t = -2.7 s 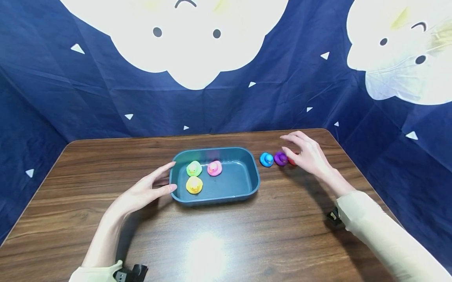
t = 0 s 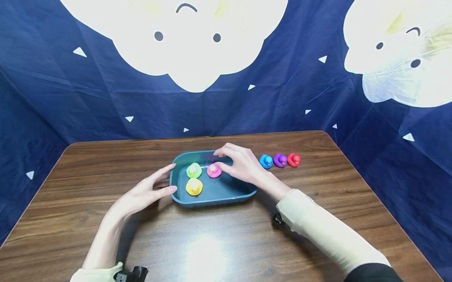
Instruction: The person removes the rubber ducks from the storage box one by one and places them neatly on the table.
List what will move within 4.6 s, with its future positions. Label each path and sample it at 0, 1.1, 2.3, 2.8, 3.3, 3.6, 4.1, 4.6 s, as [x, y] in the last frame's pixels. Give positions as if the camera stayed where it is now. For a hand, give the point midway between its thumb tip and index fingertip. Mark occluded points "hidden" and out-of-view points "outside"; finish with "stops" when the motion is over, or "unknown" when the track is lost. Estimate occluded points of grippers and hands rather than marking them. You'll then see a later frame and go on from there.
pink rubber duck: [214, 171] [214, 170] [215, 170] [215, 170] [215, 170] [214, 168] [218, 166] [229, 162]
right hand: [209, 160] [204, 166] [203, 171] [204, 172] [203, 171] [203, 169] [208, 167] [220, 164]

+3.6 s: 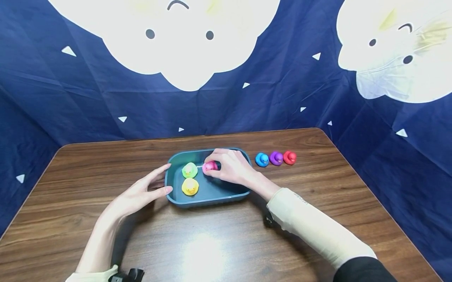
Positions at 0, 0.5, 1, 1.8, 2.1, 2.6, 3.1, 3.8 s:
pink rubber duck: [210, 168] [214, 165] [225, 162] [240, 158] [245, 157] [251, 156] [262, 160] [264, 168]
right hand: [198, 169] [203, 167] [216, 163] [234, 158] [238, 156] [246, 156] [258, 160] [259, 169]

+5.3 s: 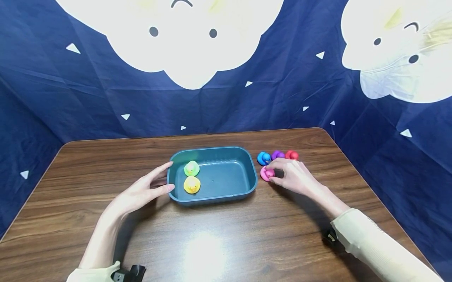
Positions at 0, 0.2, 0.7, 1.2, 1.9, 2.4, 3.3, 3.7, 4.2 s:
right hand: [261, 176] [261, 176] [265, 161] [255, 155] [231, 154] [212, 159] [188, 169] [181, 174] [180, 180]

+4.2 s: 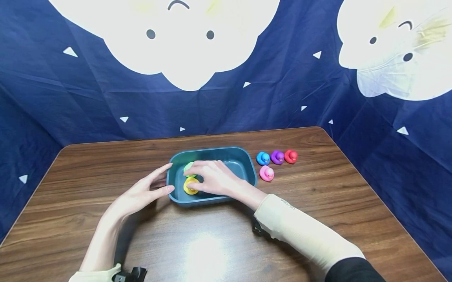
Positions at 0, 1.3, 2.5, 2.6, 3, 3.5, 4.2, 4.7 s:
yellow rubber duck: [191, 186] [191, 186] [193, 185] [194, 185] [197, 184] [202, 180] [209, 174] [212, 171]
right hand: [179, 181] [181, 190] [182, 189] [182, 188] [186, 186] [192, 182] [198, 175] [201, 172]

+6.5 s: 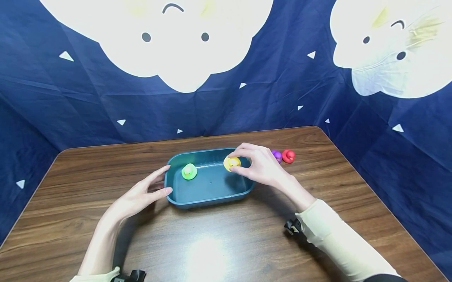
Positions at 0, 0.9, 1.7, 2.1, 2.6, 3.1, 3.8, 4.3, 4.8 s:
yellow rubber duck: [232, 163] [241, 162] [251, 161] [257, 160] [263, 160] [267, 161] [273, 163] [277, 164] [280, 167]
right hand: [224, 164] [233, 162] [244, 161] [250, 160] [255, 160] [260, 160] [267, 161] [271, 163] [274, 165]

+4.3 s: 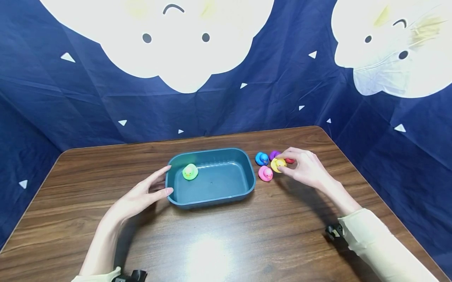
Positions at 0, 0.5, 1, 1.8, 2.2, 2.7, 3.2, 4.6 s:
right hand: [272, 164] [275, 165] [275, 168] [275, 170] [275, 170] [275, 171] [277, 165] [251, 153]

